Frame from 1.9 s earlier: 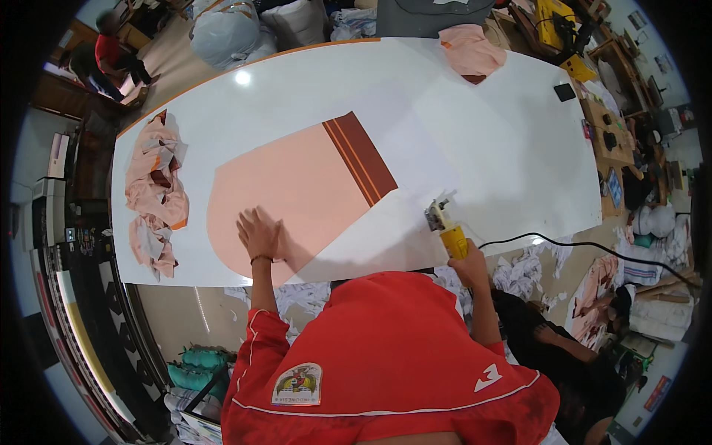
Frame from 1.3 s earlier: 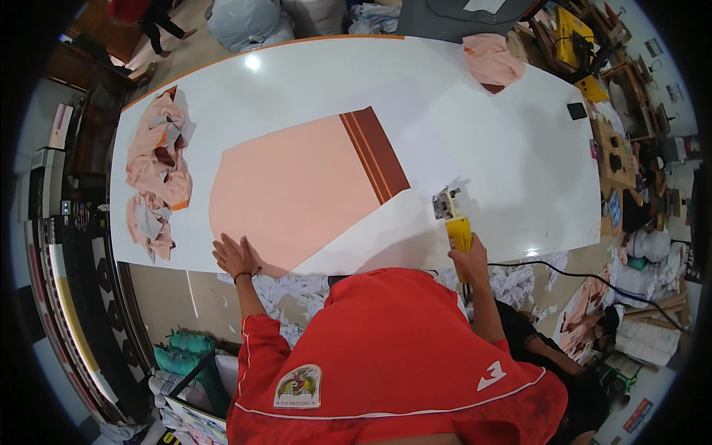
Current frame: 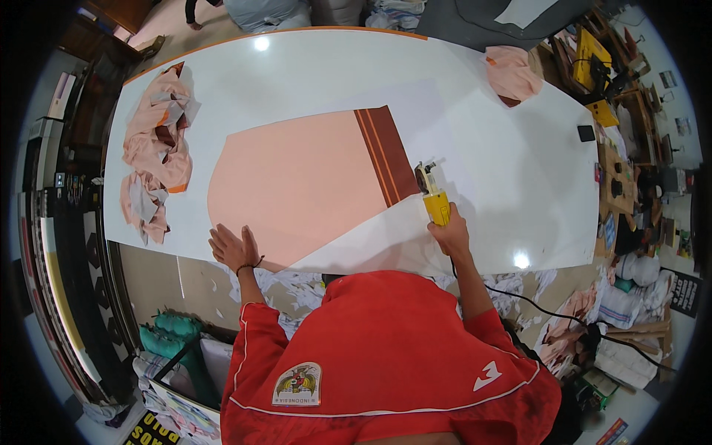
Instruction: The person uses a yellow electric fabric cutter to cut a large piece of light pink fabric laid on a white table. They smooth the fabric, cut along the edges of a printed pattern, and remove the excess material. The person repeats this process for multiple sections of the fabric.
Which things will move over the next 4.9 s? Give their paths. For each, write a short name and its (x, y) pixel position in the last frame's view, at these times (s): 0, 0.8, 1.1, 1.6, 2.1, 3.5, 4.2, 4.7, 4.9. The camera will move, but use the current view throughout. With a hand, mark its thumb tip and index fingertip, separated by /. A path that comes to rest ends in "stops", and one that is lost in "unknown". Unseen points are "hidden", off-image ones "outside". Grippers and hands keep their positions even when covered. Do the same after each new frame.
yellow electric fabric cutter: (434, 199) (407, 121) (398, 84) (471, 191) (487, 258) (469, 208) (444, 177) (410, 135) (395, 117)
pink sleeve panel with brown striped cuff: (309, 185) (307, 186) (306, 186) (285, 182) (348, 179) (346, 182) (340, 179) (332, 177) (330, 176)
left hand: (245, 229)/(217, 225) (246, 232)/(218, 228) (241, 229)/(213, 223) (324, 142)/(291, 128) (413, 247)/(415, 216) (350, 251)/(348, 241) (345, 246)/(344, 236) (337, 238)/(335, 228) (330, 227)/(323, 214)
right hand: (432, 224)/(445, 211) (411, 148)/(424, 138) (397, 108)/(410, 99) (462, 212)/(470, 203) (482, 283)/(495, 269) (477, 231)/(481, 207) (450, 202)/(458, 181) (423, 161)/(431, 142) (407, 141)/(416, 124)

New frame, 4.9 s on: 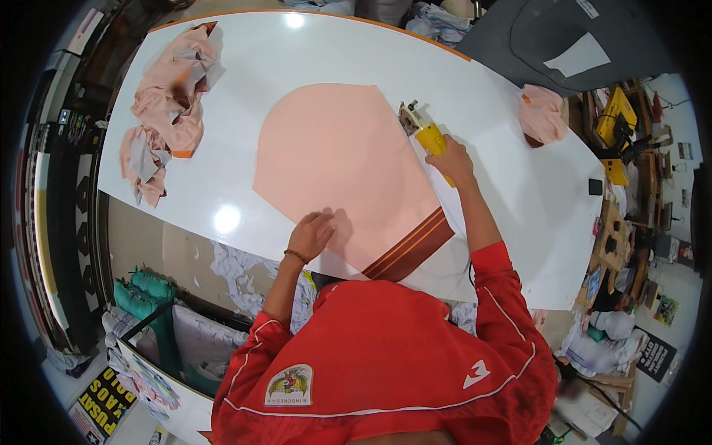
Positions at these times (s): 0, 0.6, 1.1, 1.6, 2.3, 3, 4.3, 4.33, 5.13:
yellow electric fabric cutter: (425, 133) (484, 175) (506, 223) (534, 236) (563, 218) stops
pink sleeve panel with brown striped cuff: (347, 178) (299, 177) (163, 126) (163, 126) hidden hidden hidden hidden hidden
white fabric offcut strip: (448, 202) (448, 202) (448, 202) (448, 202) (448, 202) (442, 206) (442, 322) (444, 322) hidden
left hand: (334, 228)/(330, 212) (243, 172)/(242, 174) (199, 152)/(172, 150) (366, 171)/(346, 141) (428, 254)/(435, 247) (439, 246)/(444, 245) (452, 324)/(451, 323) (455, 324)/(454, 321) (481, 290)/(479, 283)
right hand: (430, 159)/(441, 143) (478, 190)/(481, 184) (496, 230)/(500, 230) (518, 242)/(525, 249) (547, 220)/(555, 225) (488, 220)/(498, 215) (464, 323)/(449, 324) (465, 326)/(451, 326) (490, 331)/(487, 329)

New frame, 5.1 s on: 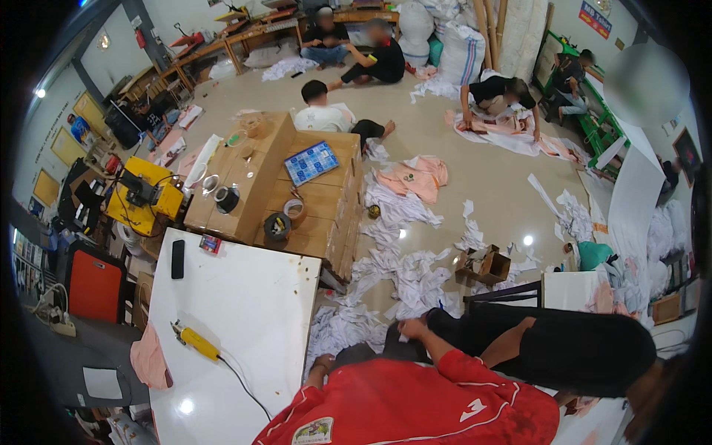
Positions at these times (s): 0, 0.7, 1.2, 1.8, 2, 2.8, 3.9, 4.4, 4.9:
large white fabric sheet printed with pink shirt panels: (413, 178) (413, 178) (413, 178) (414, 176) (417, 171) (432, 170) (381, 428) outside outside
left hand: (340, 361)/(337, 358) (382, 216)/(376, 218) (355, 163)/(355, 154) (353, 165)/(354, 155) (354, 164)/(355, 156) (402, 190)/(399, 177) outside outside outside
right hand: (400, 330)/(401, 330) (430, 219)/(433, 217) (402, 203)/(400, 201) (403, 205)/(405, 205) (409, 212)/(414, 213) (430, 213)/(431, 215) (394, 323)/(391, 331) (341, 377)/(349, 377) outside

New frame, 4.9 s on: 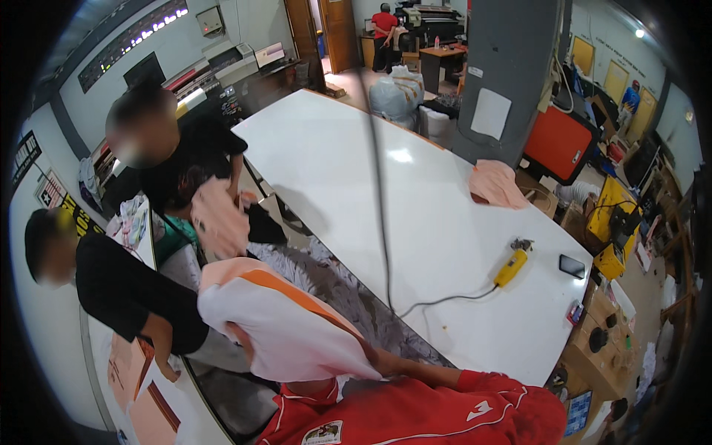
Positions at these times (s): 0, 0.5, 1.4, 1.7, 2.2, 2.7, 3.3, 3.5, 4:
large white fabric sheet printed with pink shirt panels: (287, 323) (348, 239) (392, 189) (340, 156) (321, 154) (313, 175) (314, 169) (317, 161) (335, 129)
left hand: (242, 316)/(235, 303) (322, 194)/(323, 184) (329, 128)/(334, 125) (294, 107)/(299, 104) (283, 107)/(285, 107) (343, 184)/(362, 178) (304, 115)/(307, 111) (295, 106)/(296, 103) (275, 74)/(275, 66)
right hand: (352, 367)/(348, 342) (385, 258)/(385, 246) (479, 241)/(487, 236) (420, 221)/(421, 210) (431, 188)/(449, 186) (349, 175)/(352, 165) (372, 222)/(377, 214) (403, 192)/(404, 184) (465, 115)/(466, 93)

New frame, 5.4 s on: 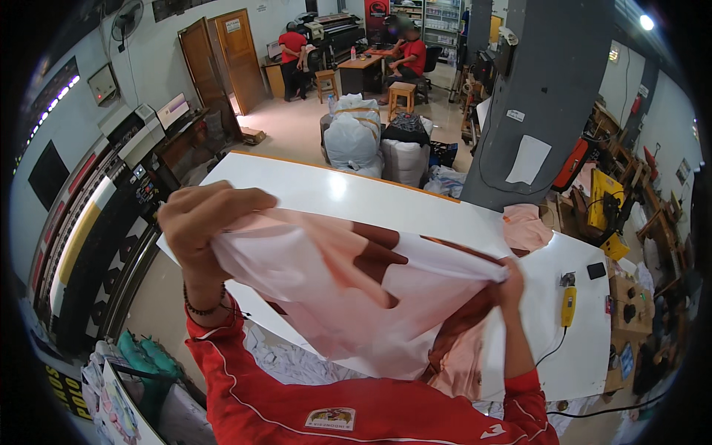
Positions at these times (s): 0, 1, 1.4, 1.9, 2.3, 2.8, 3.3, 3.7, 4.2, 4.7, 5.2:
large white fabric sheet printed with pink shirt panels: (367, 295) (396, 335) (388, 337) (380, 296) (365, 270) (371, 292) (419, 199) (410, 289) (384, 273) (379, 277) (381, 279)
left hand: (275, 233)/(263, 196) (407, 284)/(415, 269) (371, 279)/(382, 269) (236, 202)/(232, 188) (135, 141)/(129, 132) (170, 178)/(168, 186) (162, 105)/(178, 93) (171, 232)/(179, 213) (266, 320)/(286, 309) (289, 327)/(294, 325) (294, 322)/(297, 320)
right hand: (491, 277)/(497, 265) (437, 315)/(430, 271) (432, 311)/(423, 292) (564, 281)/(571, 275) (628, 276)/(635, 262) (612, 248)/(618, 238) (625, 172)/(628, 163) (575, 307)/(577, 305) (466, 338)/(465, 319) (483, 345)/(490, 334) (506, 324)/(505, 326)

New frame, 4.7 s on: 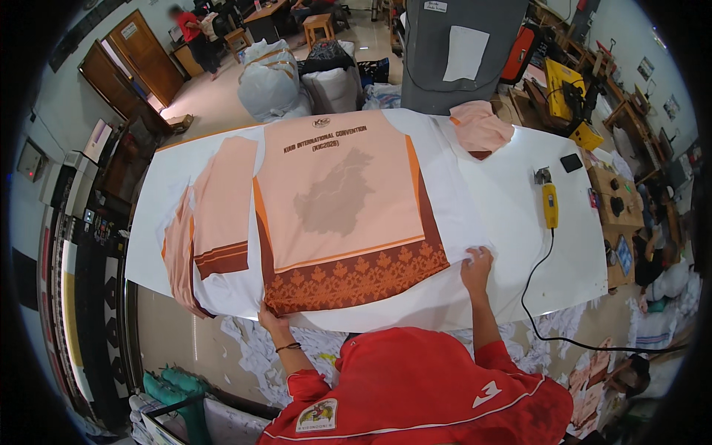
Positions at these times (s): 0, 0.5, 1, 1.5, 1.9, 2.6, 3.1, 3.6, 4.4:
yellow electric fabric cutter: (548, 200) (548, 200) (548, 200) (548, 200) (554, 191) (545, 204) (506, 294) (492, 333) (469, 350)
large white fabric sheet printed with pink shirt panels: (328, 217) (331, 218) (336, 230) (343, 231) (341, 230) (335, 226) (335, 229) (337, 232) (336, 237)
left hand: (260, 300)/(265, 296) (262, 293)/(265, 290) (264, 318)/(265, 317) (257, 328)/(253, 332) (275, 309)/(257, 309) (333, 311)/(307, 297) (313, 305)/(285, 293) (316, 308)/(284, 299) (364, 293)/(343, 275)
right hand: (465, 262)/(469, 248) (485, 233)/(484, 236) (488, 259)/(496, 254) (487, 279)/(493, 267) (540, 212)/(553, 209) (530, 233)/(528, 231) (480, 328)/(486, 310) (473, 347)/(482, 336) (461, 358)/(475, 349)

